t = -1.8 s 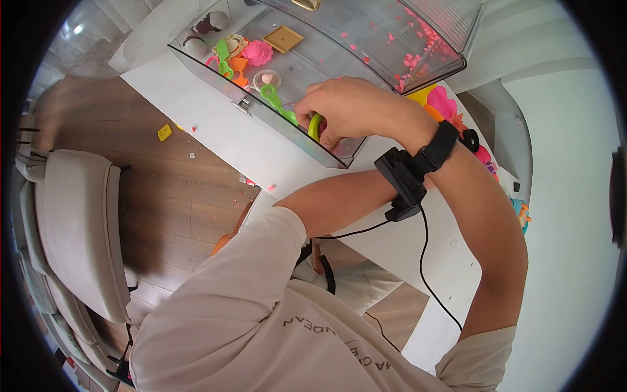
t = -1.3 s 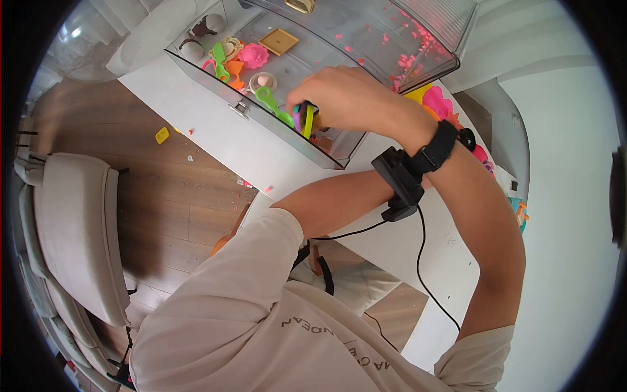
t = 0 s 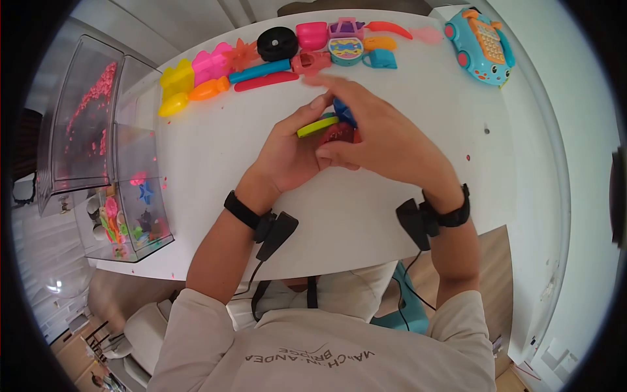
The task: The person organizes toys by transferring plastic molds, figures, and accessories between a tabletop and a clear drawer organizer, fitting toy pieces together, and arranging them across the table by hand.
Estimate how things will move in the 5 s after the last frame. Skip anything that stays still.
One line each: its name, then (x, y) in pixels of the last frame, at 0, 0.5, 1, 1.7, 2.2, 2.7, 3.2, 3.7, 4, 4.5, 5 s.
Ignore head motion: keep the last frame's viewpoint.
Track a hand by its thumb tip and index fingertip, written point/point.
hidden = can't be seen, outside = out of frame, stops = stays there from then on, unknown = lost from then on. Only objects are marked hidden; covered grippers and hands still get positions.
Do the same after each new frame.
lime green round lid: (317, 126) (311, 128) (315, 135) (319, 151) (319, 150) (319, 149) (320, 149) (326, 144) (327, 143) (326, 134) (328, 125)
dark red toy steak: (337, 135) (338, 117) (344, 103) (426, 65) (419, 53) (413, 50) stops
translucent blue toy bowl: (344, 110) (333, 90) (328, 91) (336, 104) (336, 104) (335, 104) (336, 104) (340, 101) (334, 100) (319, 84) (316, 87)
flat orange toy piece: (345, 141) (355, 134) (343, 132) (347, 133) (347, 133) (346, 133) (347, 135) (350, 134) (349, 135) (346, 100) (344, 107)
purple and teal wheel toy: hidden hidden (309, 134) (314, 145) (314, 144) (313, 144) (314, 144) (320, 138) (319, 136) (312, 125) (312, 127)
left hand: (311, 94)/(348, 100) (312, 94)/(350, 100) (313, 100)/(344, 102) (335, 117)/(345, 118) (334, 116)/(344, 119) (335, 113)/(345, 119) (333, 114)/(344, 117) (329, 106)/(345, 107) (307, 97)/(339, 99) (297, 93)/(328, 87) (295, 88)/(330, 91)
right hand: (332, 143)/(320, 99) (347, 115)/(340, 81) (357, 96)/(347, 83) (439, 62)/(446, 53) (425, 66)/(433, 53) (421, 63)/(426, 49) (423, 56)/(427, 41) (354, 120)/(342, 82) (338, 155)/(326, 132) (325, 143)/(330, 123) (328, 133)/(321, 97)

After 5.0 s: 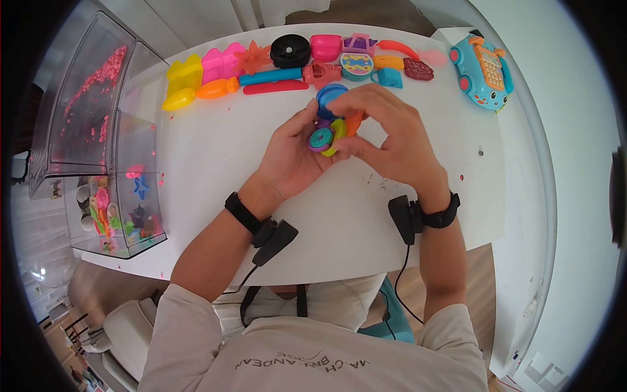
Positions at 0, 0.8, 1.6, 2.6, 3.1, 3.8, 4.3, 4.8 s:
lime green round lid: (336, 137) (332, 158) (331, 157) (332, 157) (337, 154) (344, 149) stops
translucent blue toy bowl: (332, 100) (420, 83) (448, 92) (449, 77) stops
flat orange toy piece: (354, 122) (352, 150) (350, 149) (350, 150) (356, 143) (432, 93) (432, 87) (427, 103)
purple and teal wheel toy: (320, 138) (325, 157) (322, 158) (326, 153) (328, 151) (329, 132) stops
left hand: (308, 98)/(341, 105) (348, 132)/(362, 121) (347, 133)/(362, 121) (346, 133)/(363, 123) (344, 130)/(361, 118) (349, 143)/(353, 104) (351, 145)/(355, 112) (351, 147)/(356, 114)
right hand: (339, 146)/(337, 111) (424, 89)/(421, 74) (445, 93)/(458, 89) (442, 96)/(456, 84) (443, 88)/(452, 76) (440, 90)/(437, 85) (442, 91)/(442, 83) (435, 108)/(436, 93)

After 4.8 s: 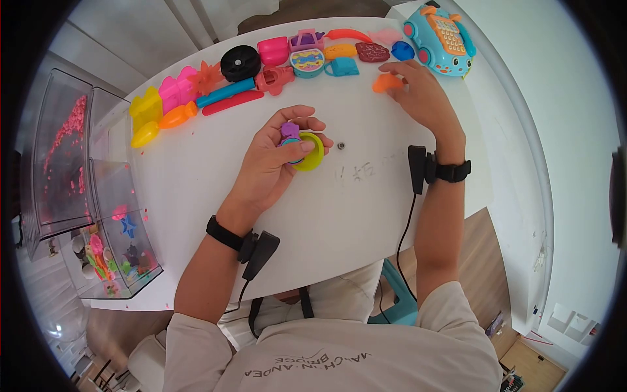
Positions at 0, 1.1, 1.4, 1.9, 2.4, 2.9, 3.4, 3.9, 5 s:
lime green round lid: (309, 152) (309, 153) (309, 153) (294, 173) (295, 176) (294, 173) (295, 175) (296, 176) (292, 165)
flat orange toy piece: (387, 83) (377, 74) (372, 68) stops
purple and teal wheel toy: (291, 138) (292, 140) (293, 146) (288, 158) (306, 157) (411, 79) (408, 89) (409, 72) (405, 69)
left hand: (313, 146)/(312, 112) (313, 147)/(313, 113) (305, 136)/(311, 112) (268, 107)/(306, 104) (263, 105)/(302, 99) (305, 123)/(317, 111) (311, 128)/(319, 116) (312, 129)/(321, 121) (292, 118)/(307, 111)
right hand: (396, 86)/(394, 72) (382, 83)/(393, 75) (380, 74)/(387, 70) (304, 132)/(303, 125) (324, 160)/(323, 147) (423, 80)/(419, 73) (414, 88)/(414, 79) (408, 77)/(418, 68) (324, 92)/(330, 76)

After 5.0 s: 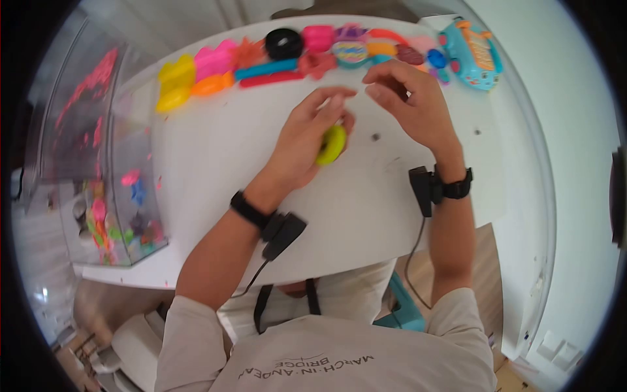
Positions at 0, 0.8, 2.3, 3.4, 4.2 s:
lime green round lid: (332, 145) (214, 138) (165, 134) (157, 131) (162, 130)
left hand: (341, 97)/(353, 96) (170, 136)/(204, 132) (179, 146)/(186, 158) (178, 146)/(186, 160) unknown
right hand: (375, 79)/(379, 66) (228, 126)/(233, 128) (195, 144)/(169, 135) (197, 149)/(162, 138) (198, 144)/(169, 134)

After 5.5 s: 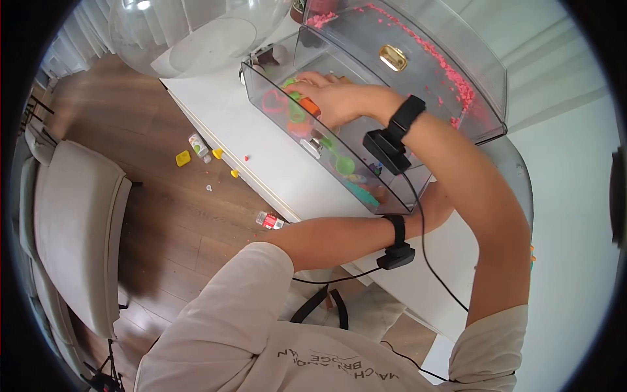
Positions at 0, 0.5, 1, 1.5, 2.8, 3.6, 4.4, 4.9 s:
teal dinosaur mold: (362, 194) (362, 194) (362, 194) (362, 194) (362, 194) (373, 180) (373, 193) (388, 167)
green toy roller tool: (293, 98) (351, 133) (355, 143) (352, 141) (287, 123) stops
orange animal mold: (309, 106) (345, 158) (316, 125) stops
green plastic scoop: (338, 157) (366, 169) (364, 174) (353, 167) (342, 153) stops
left hand: (461, 198)/(461, 188) (456, 197)/(451, 195) (453, 209)/(453, 200) (455, 214)/(453, 208) (450, 216)/(447, 211) (449, 217)/(447, 213) (445, 221)/(443, 216) (457, 205)/(455, 200)
right hand: (317, 133)/(290, 94) (371, 156)/(345, 137) (382, 186)/(358, 157) (385, 179)/(348, 156) (388, 188)/(363, 177) (384, 187)/(369, 171) (389, 183)/(376, 181) (393, 174)/(384, 175)

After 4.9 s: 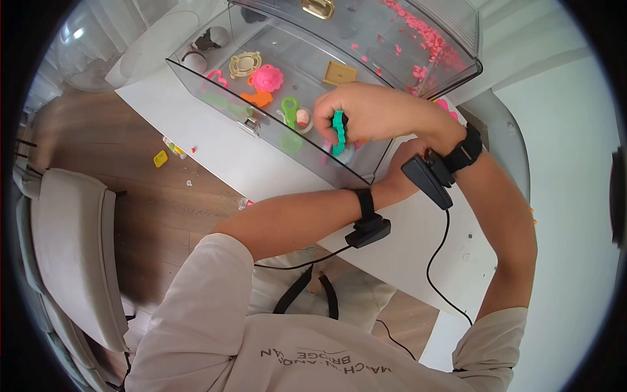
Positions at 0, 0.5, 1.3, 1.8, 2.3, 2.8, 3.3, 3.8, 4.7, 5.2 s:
teal dinosaur mold: (338, 132) (338, 119) (470, 192) (485, 188) (494, 185) (469, 176) (458, 174) (449, 144) (451, 136) (451, 137)
bunch of small toys with pink disc and purple figure: (335, 147) (322, 135) (437, 190) (433, 191) (436, 195) (437, 207) (436, 219) (434, 224) (438, 208) (438, 208)
left hand: (437, 167)/(435, 162) (433, 161)/(433, 147) (445, 153)/(460, 180) (445, 163)/(456, 180) (450, 171)/(456, 182) (453, 194)/(454, 194) (457, 216)/(455, 213) (454, 225)/(453, 223) (453, 195)/(458, 197) (452, 194)/(458, 195)
right hand: (347, 140)/(337, 141) (340, 121)/(326, 121) (443, 197)/(449, 190) (451, 194)/(453, 183) (474, 182)/(465, 168) (450, 177)/(458, 168) (434, 179)/(443, 168) (425, 166)/(430, 153) stops

